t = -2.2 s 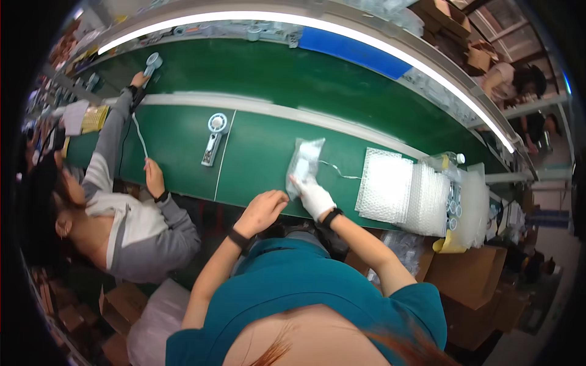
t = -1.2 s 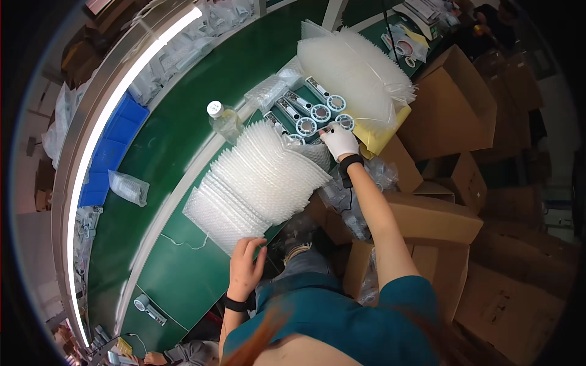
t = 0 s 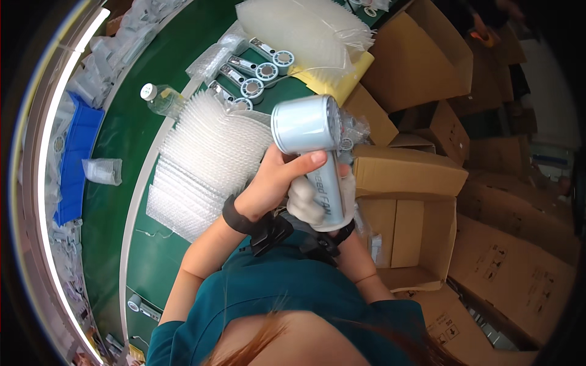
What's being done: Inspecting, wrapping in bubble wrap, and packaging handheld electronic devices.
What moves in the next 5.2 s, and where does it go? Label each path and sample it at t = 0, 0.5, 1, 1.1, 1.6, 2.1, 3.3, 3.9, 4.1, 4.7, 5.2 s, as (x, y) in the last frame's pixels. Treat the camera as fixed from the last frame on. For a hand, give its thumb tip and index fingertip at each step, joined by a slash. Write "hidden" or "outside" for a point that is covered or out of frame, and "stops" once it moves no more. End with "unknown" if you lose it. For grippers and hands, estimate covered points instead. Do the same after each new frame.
light blue handheld fan: (314, 151) (305, 139) (290, 138) (292, 143) (263, 141) (248, 141) (212, 175) (175, 234) (170, 241) (204, 247) (218, 238)
bubble wrap pouch: (174, 212) (174, 212) (174, 212) (174, 212) (174, 212) (174, 212) (174, 212) (174, 212) (174, 212) (168, 220) (170, 231)
left hand: (322, 152)/(331, 128) (316, 161)/(306, 128) (294, 150)/(306, 139) (296, 153)/(304, 142) (269, 159)/(272, 139) (251, 150)/(266, 141) (226, 188)/(222, 165) (191, 243)/(184, 219) (184, 254)/(173, 230) (200, 243)/(192, 238) (200, 238)/(194, 237)
right hand: (354, 160)/(323, 174) (317, 167)/(299, 150) (362, 114)/(350, 121) (360, 102)/(353, 101) (352, 81)/(351, 79) (356, 83)/(358, 79) (208, 188)/(207, 181) (174, 239)/(175, 235) (171, 246)/(173, 237) (192, 249)/(203, 244) (209, 244)/(221, 234)

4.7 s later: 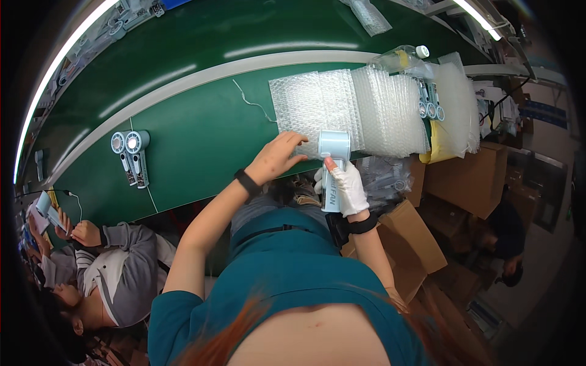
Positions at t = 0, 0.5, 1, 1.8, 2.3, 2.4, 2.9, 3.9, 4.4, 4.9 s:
light blue handheld fan: (333, 165) (307, 166) (291, 160) (277, 154) (276, 141) (299, 160) (384, 248) hidden hidden hidden
bubble wrap pouch: (295, 110) (255, 117) (248, 122) (247, 113) (277, 149) (298, 167) (387, 248) hidden hidden hidden
light blue handheld fan: (439, 104) (439, 104) (439, 104) (439, 104) (439, 104) (439, 104) (439, 104) (437, 106) (442, 143) (473, 202)
left hand: (306, 156)/(303, 146) (283, 151)/(276, 144) (268, 145)/(266, 144) (263, 162)/(263, 159) (259, 138)/(260, 138) (278, 148)/(279, 148) (292, 170)/(303, 143) (284, 173)/(274, 161) (320, 164)/(318, 151) (437, 199)/(455, 190)
right hand: (327, 157)/(323, 161) (297, 164)/(306, 165) (282, 165)/(297, 159) (269, 146)/(266, 152) (290, 181)/(290, 176) (304, 194)/(308, 192) (386, 268)/(387, 265) (430, 113)/(433, 106) (434, 146)/(439, 144) (467, 210)/(460, 188)

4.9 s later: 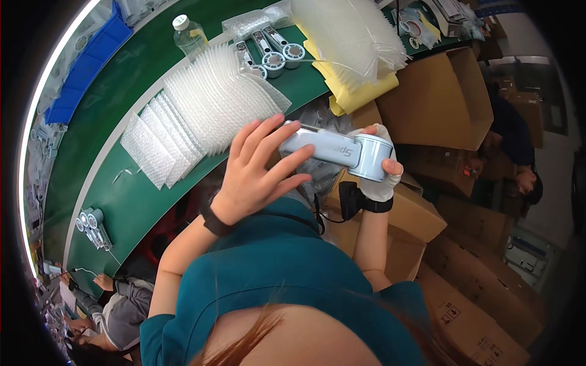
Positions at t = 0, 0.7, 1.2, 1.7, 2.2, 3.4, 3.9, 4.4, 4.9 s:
light blue handheld fan: (343, 151) (244, 186) (212, 165) (212, 138) (176, 138) (132, 190) (164, 195) (151, 196) (146, 195)
bubble wrap pouch: (146, 151) (146, 151) (146, 151) (146, 151) (146, 151) (146, 151) (135, 157) (132, 183) (114, 180)
left hand: (296, 172)/(305, 145) (262, 217)/(251, 178) (237, 197)/(227, 170) (239, 174)/(227, 149) (216, 163)/(207, 147) (166, 199)/(167, 192) (173, 170)/(172, 168) (161, 183)/(165, 183) (147, 187)/(144, 187)
right hand: (386, 160)/(366, 129) (256, 189)/(245, 142) (375, 89)/(376, 89) (378, 82)/(378, 88) (386, 92)/(386, 95) (149, 174)/(159, 164) (175, 183)/(191, 183) (162, 194)/(173, 181) (161, 192)/(165, 182)

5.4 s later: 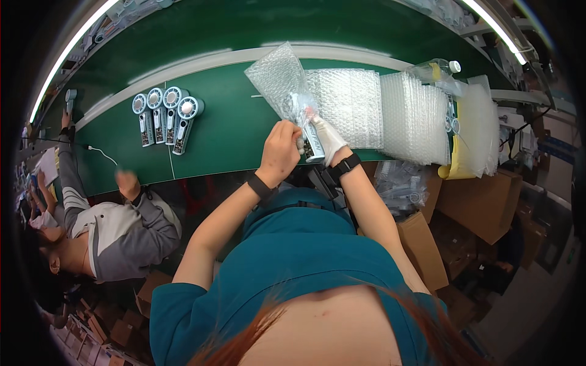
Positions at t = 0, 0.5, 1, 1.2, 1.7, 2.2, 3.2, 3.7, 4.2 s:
light blue handheld fan: (308, 126) (313, 122) (414, 230) (406, 260) hidden hidden hidden hidden hidden
bubble wrap pouch: (282, 85) (316, 126) (427, 230) (415, 259) hidden hidden hidden hidden hidden
light blue handheld fan: (455, 118) (455, 118) (455, 118) (455, 118) (455, 118) (451, 116) (498, 191) (470, 142) (461, 158)
bubble-wrapped handheld fan: (450, 86) (450, 86) (450, 86) (450, 86) (450, 86) (450, 86) (450, 86) (437, 80) (474, 68)
light blue handheld fan: (186, 121) (186, 121) (177, 114) (170, 118) (174, 120) (196, 119) (221, 117) stops
light blue handheld fan: (171, 112) (171, 112) (171, 112) (171, 112) (171, 112) (186, 107) (196, 104) stops
left hand: (296, 135)/(295, 134) (296, 99)/(296, 104) (181, 122)/(152, 122) (177, 130)/(151, 130) (181, 132)/(158, 129) (210, 130)/(187, 123) (452, 179)/(470, 167) (433, 138)/(439, 141) (419, 158)/(429, 159)
right hand: (307, 109)/(298, 123) (332, 143)/(322, 151) (423, 246)/(416, 248) (415, 277)/(411, 275) (410, 250)/(409, 247) (440, 127)/(450, 112) (496, 195)/(481, 170) (444, 87)/(442, 70) (466, 76)/(478, 69)

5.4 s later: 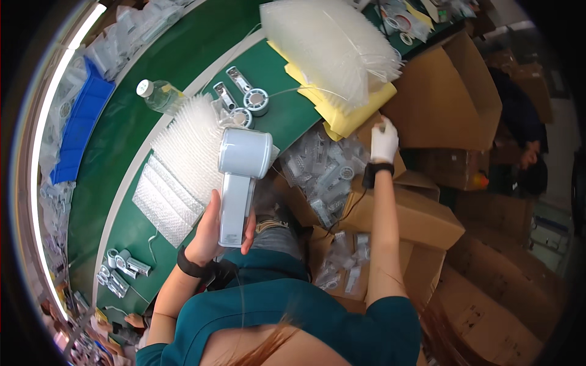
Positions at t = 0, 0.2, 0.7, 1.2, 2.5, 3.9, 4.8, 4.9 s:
light blue handheld fan: (241, 178) (244, 167) (219, 170) (210, 191) (209, 218) (249, 243) hidden hidden
bubble wrap pouch: (161, 209) (161, 209) (161, 209) (161, 209) (151, 229) (210, 265) hidden hidden
left hand: (207, 187)/(256, 192) (201, 179)/(251, 171) (196, 206)/(215, 180) (212, 249)/(193, 203) (176, 230)/(179, 227) (146, 258)/(137, 263) (174, 237)/(154, 228) (182, 240)/(163, 231)
right hand: (377, 128)/(384, 122) (368, 96)/(372, 96) (383, 104)/(384, 105) (174, 214)/(174, 205) (189, 241)/(192, 222) (251, 268)/(258, 271) (293, 138)/(293, 117) (272, 117)/(263, 95)

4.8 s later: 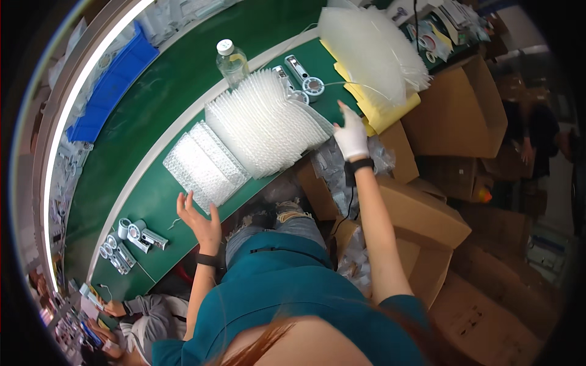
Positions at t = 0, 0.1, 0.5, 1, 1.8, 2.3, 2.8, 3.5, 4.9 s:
light blue handheld fan: (306, 78) (304, 75) (338, 88) (389, 158) (252, 177) (202, 220) (222, 215) (348, 141) (396, 120)
left hand: (207, 206)/(188, 193) (217, 209)/(199, 196) (233, 204)/(225, 193) (328, 182)/(344, 167) (243, 222)/(254, 204) (206, 231)/(205, 214) (210, 222)/(244, 199) (351, 160)/(345, 153) (402, 138)/(395, 130)
right hand: (338, 126)/(340, 108) (320, 105)/(315, 85) (340, 110)/(343, 88) (393, 198)/(403, 165) (249, 214)/(250, 163) (202, 239)/(209, 212) (225, 228)/(236, 209) (402, 108)/(407, 102) (421, 121)/(415, 112)

